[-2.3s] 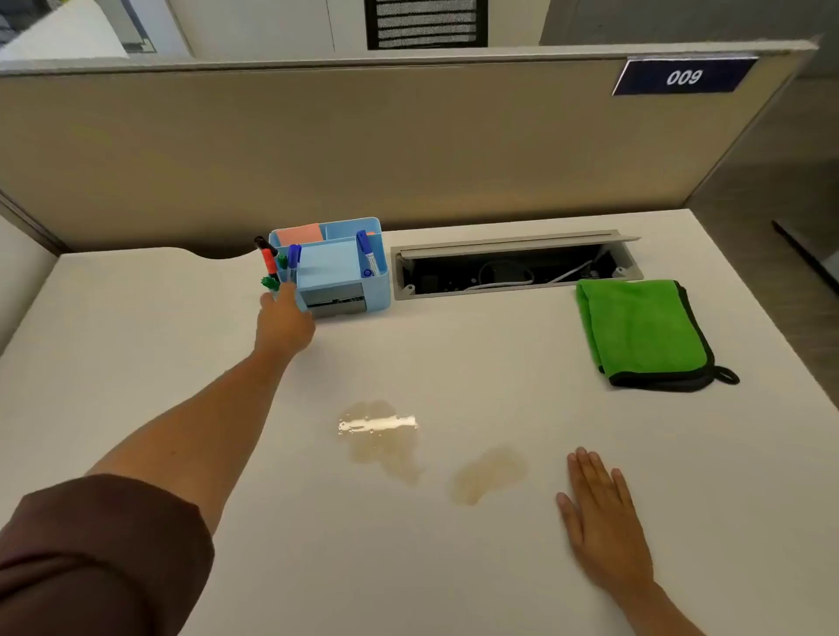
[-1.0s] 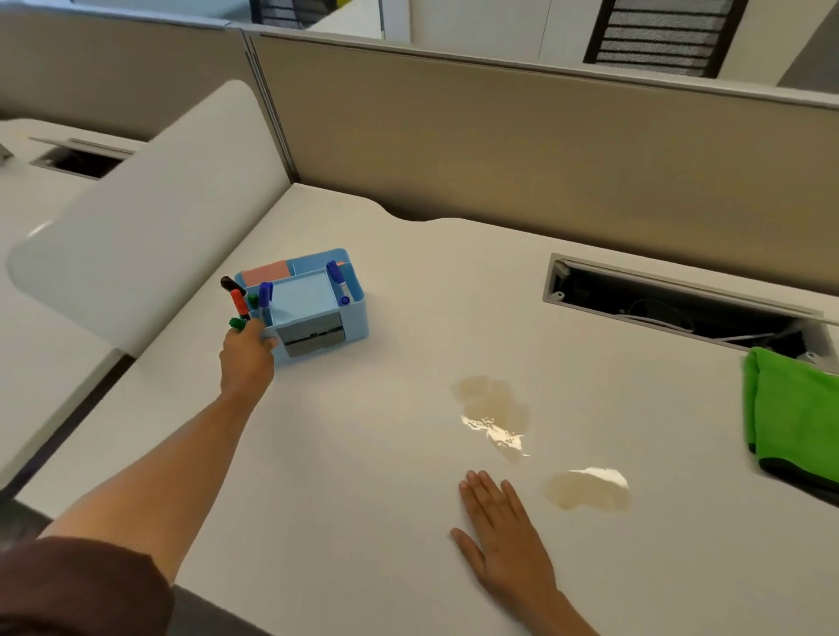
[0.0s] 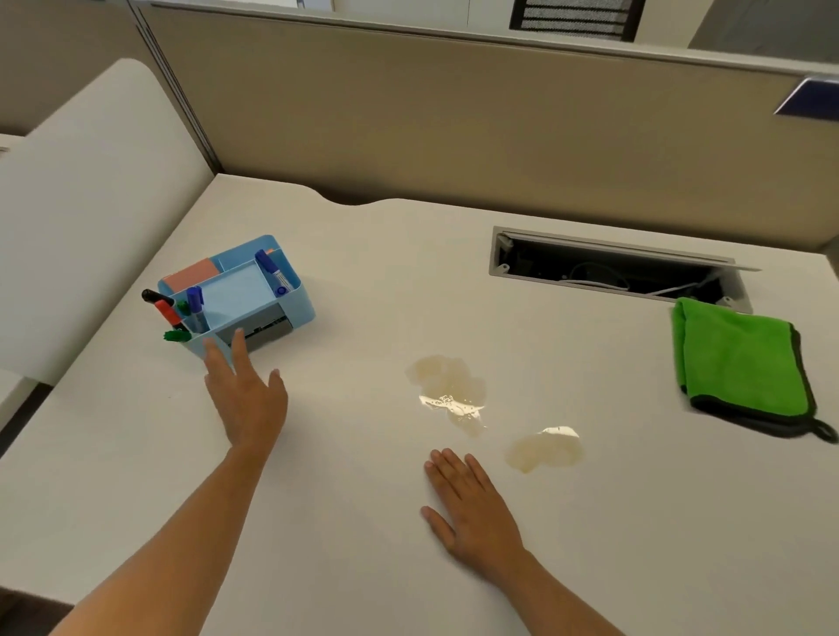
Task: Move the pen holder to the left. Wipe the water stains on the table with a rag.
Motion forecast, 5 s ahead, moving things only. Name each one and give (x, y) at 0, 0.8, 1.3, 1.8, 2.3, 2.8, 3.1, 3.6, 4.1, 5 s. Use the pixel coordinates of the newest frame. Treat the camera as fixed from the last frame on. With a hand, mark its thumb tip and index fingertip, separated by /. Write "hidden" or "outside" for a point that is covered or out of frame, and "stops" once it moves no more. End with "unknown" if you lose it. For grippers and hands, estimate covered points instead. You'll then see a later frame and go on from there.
green rag with black trim: (742, 365) (742, 365) (742, 365) (744, 363) (674, 413) (634, 431) (633, 428) (586, 431) (599, 424) (517, 386)
left hand: (276, 372)/(238, 334) (430, 470)/(395, 429) stops
right hand: (427, 506)/(429, 464) (537, 481)/(556, 446) (690, 410)/(720, 399) (714, 393)/(714, 381) (639, 424)/(639, 407) (584, 442)/(625, 393) (588, 417)/(606, 403) (550, 426)/(553, 425) (566, 410)/(570, 414) (481, 376)/(486, 378)

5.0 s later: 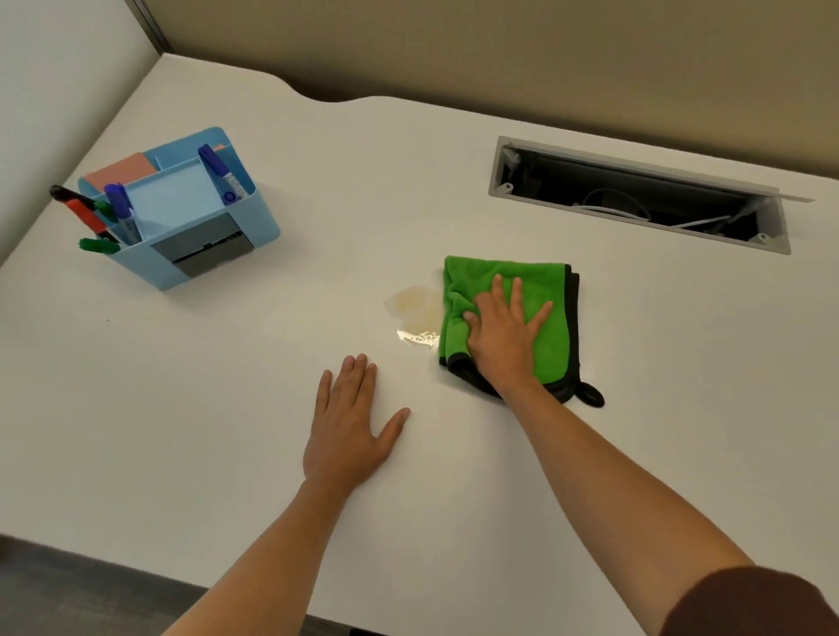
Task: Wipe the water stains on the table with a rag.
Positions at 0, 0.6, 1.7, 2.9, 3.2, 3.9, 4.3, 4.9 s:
green rag with black trim: (510, 325) (459, 281) (487, 255) (541, 389) (642, 413) (437, 373) (445, 376) (426, 319)
left hand: (402, 409)/(368, 363) (401, 409)/(367, 364) (402, 407)/(369, 365) (403, 410)/(368, 365) (402, 411)/(367, 364) (358, 388)/(349, 360) (498, 388)/(447, 336) (463, 321)/(424, 285)
right hand: (470, 312)/(476, 314) (421, 272)/(427, 269) (450, 246)/(458, 234) (499, 380)/(503, 381) (600, 381)/(603, 388) (392, 368)/(402, 364) (592, 380)/(606, 369) (651, 395)/(661, 379)

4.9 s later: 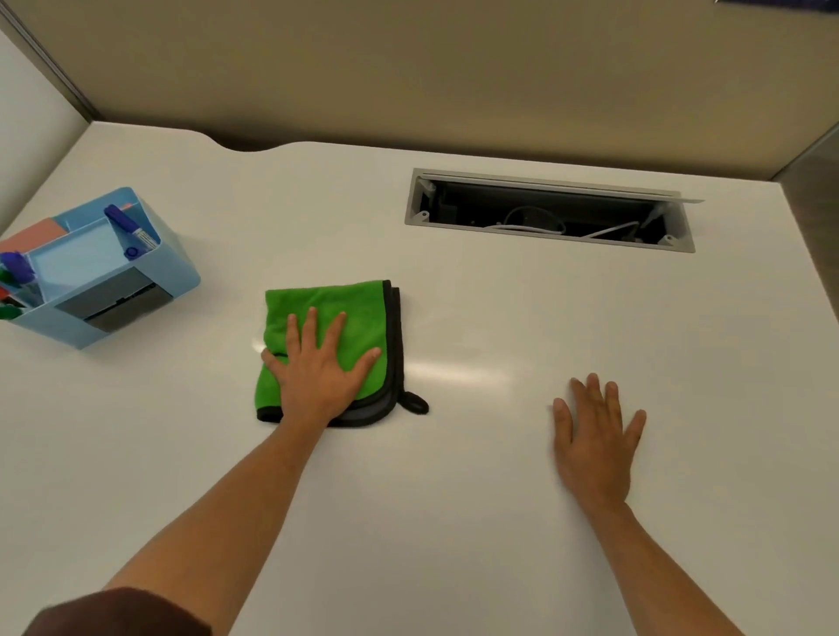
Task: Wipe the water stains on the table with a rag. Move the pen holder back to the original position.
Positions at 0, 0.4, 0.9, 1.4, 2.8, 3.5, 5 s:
green rag with black trim: (330, 351) (348, 292) (429, 358) (324, 395) (481, 410) (650, 312) (618, 299)
left hand: (374, 348)/(340, 317) (393, 292)/(362, 259) (467, 379)/(449, 328) (368, 399)/(331, 354) (414, 383)/(406, 356) (389, 364)/(372, 345) (265, 325)/(253, 307)
right hand: (563, 403)/(578, 386) (556, 403)/(577, 386) (563, 401)/(578, 386) (564, 402)/(577, 387) (517, 406)/(525, 404) (681, 305)/(684, 293) (432, 306)/(454, 288)

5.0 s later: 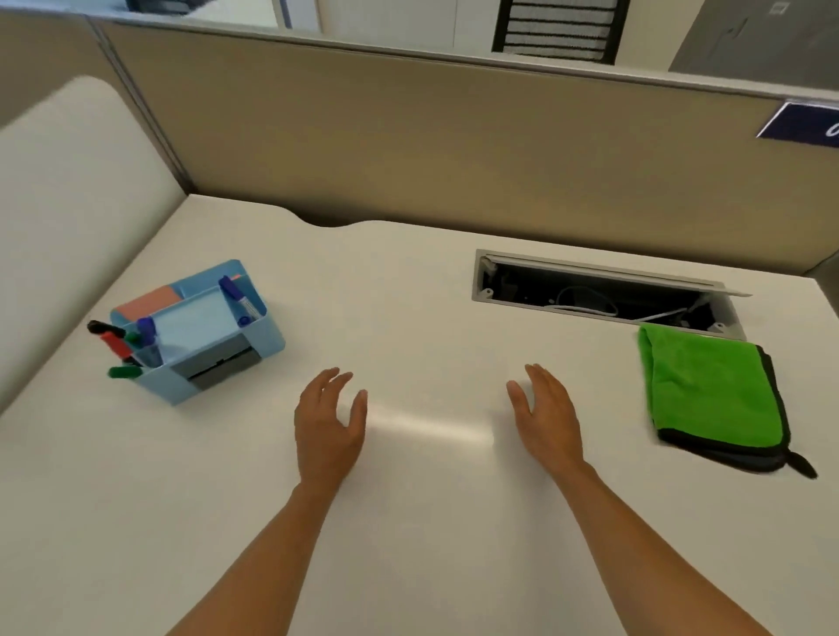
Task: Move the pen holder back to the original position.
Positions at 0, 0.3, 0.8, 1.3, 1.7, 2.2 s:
light blue pen holder: (197, 332) (197, 332) (233, 338) (266, 317) (376, 289) (418, 284)
left hand: (362, 396)/(350, 377) (131, 382)/(117, 395) (132, 371)/(135, 369) (179, 342)/(183, 336) (302, 291)/(311, 288) (359, 271)/(359, 269)
right hand: (515, 385)/(530, 367) (349, 344)/(365, 331) (258, 309)/(261, 328) (307, 301)/(308, 314) (415, 289)/(420, 297) (458, 285)/(467, 288)

